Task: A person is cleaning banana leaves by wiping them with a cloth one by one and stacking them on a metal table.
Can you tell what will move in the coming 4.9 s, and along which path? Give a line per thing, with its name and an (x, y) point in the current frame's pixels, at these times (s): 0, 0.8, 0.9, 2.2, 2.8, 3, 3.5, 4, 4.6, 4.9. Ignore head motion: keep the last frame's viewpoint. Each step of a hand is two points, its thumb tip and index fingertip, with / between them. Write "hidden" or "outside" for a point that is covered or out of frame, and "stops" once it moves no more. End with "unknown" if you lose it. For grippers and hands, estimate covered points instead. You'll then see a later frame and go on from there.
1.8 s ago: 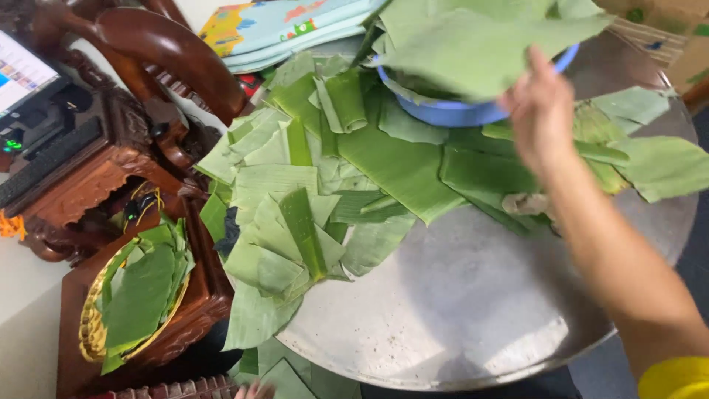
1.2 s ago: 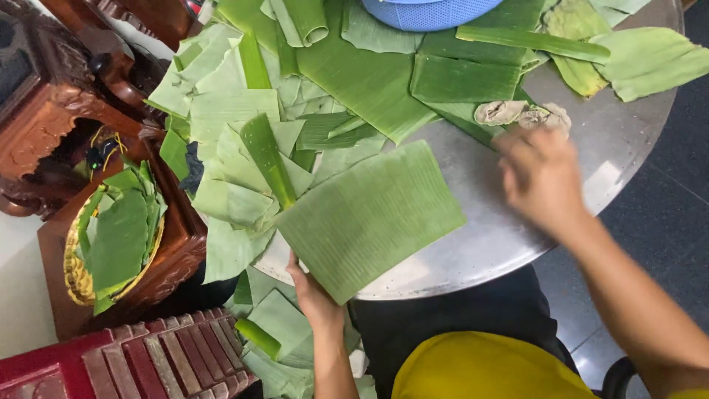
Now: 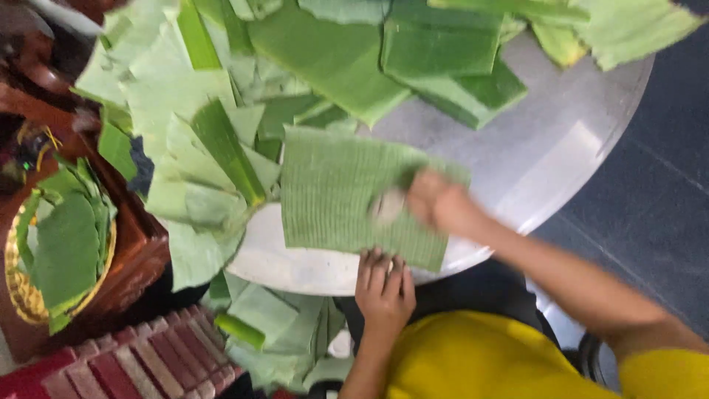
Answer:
rectangular ribbed banana leaf piece: (360, 197) (374, 196) (385, 190) (398, 197) (398, 198) (395, 198) (393, 210) (400, 224) (406, 215) (399, 222)
small beige wiping cloth: (390, 205) (448, 142) (390, 211) (342, 243) (345, 207) (323, 231) (327, 135) (321, 129) (313, 214) (337, 123)
left hand: (407, 266)/(401, 257) (407, 272)/(404, 264) (412, 274)/(410, 266) (379, 267)/(375, 257) (378, 266)/(376, 258) (376, 263)/(374, 255) (362, 260)/(357, 249) (360, 269)/(356, 258) (359, 264)/(356, 256) (352, 266)/(353, 258)
right hand: (424, 202)/(418, 202) (463, 188)/(454, 191) (416, 223)/(412, 226) (360, 223)/(364, 225) (368, 210)/(375, 207) (353, 192)/(362, 194) (342, 166)/(351, 167) (340, 147)/(343, 160) (337, 211)/(340, 209) (357, 153)/(364, 153)

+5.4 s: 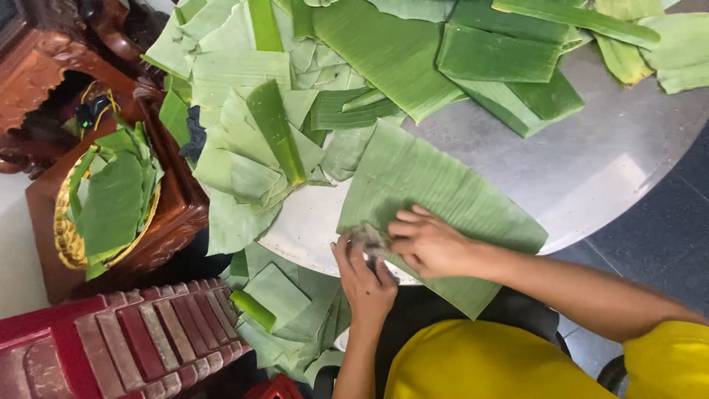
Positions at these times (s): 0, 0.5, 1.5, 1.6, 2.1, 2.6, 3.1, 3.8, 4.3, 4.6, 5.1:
rectangular ribbed banana leaf piece: (434, 211) (444, 220) (408, 169) (414, 165) (429, 167) (418, 170) (419, 177) (442, 208) (442, 203) (449, 206) (441, 210)
small beige wiping cloth: (369, 238) (538, 252) (545, 138) (547, 139) (406, 214) (488, 123) (437, 114) (437, 159) (449, 111) (381, 206) (356, 188)
left hand: (381, 254)/(362, 239) (430, 291)/(437, 254) (367, 203)/(349, 182) (351, 186)/(327, 166) (436, 270)/(434, 262) (429, 263)/(431, 253) (431, 262)/(430, 255) (418, 263)/(417, 250) (418, 259)/(420, 256) (416, 259)/(415, 260) (393, 241)/(393, 242)
right hand: (404, 258)/(403, 254) (568, 240)/(555, 246) (561, 170)/(564, 143) (564, 166)/(563, 144) (439, 235)/(438, 236) (483, 160)/(481, 169) (455, 138)/(458, 139) (449, 171)/(447, 173) (468, 137)/(458, 142) (399, 199)/(394, 205) (378, 195)/(379, 193)

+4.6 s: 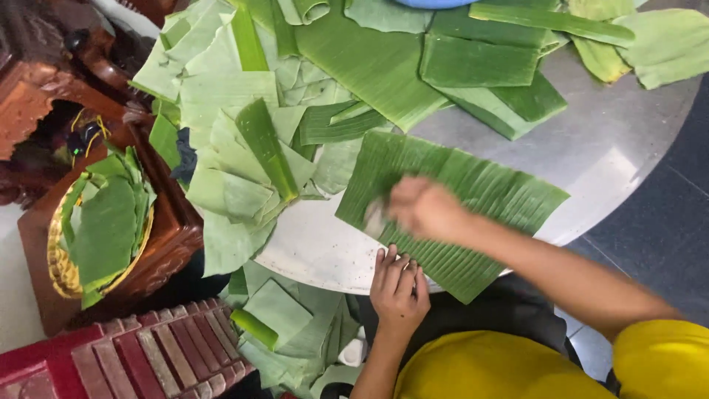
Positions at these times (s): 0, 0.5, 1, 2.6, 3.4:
small beige wiping cloth: (377, 215) (350, 198) (338, 167) (458, 228) (519, 121)
left hand: (416, 267)/(415, 268) (392, 250)/(391, 251) (386, 246)/(386, 248) (434, 292)/(435, 268) unknown
right hand: (394, 207)/(389, 214) (373, 204)/(374, 202) (354, 188)/(357, 187) (478, 260)/(461, 248) (550, 134)/(547, 111)

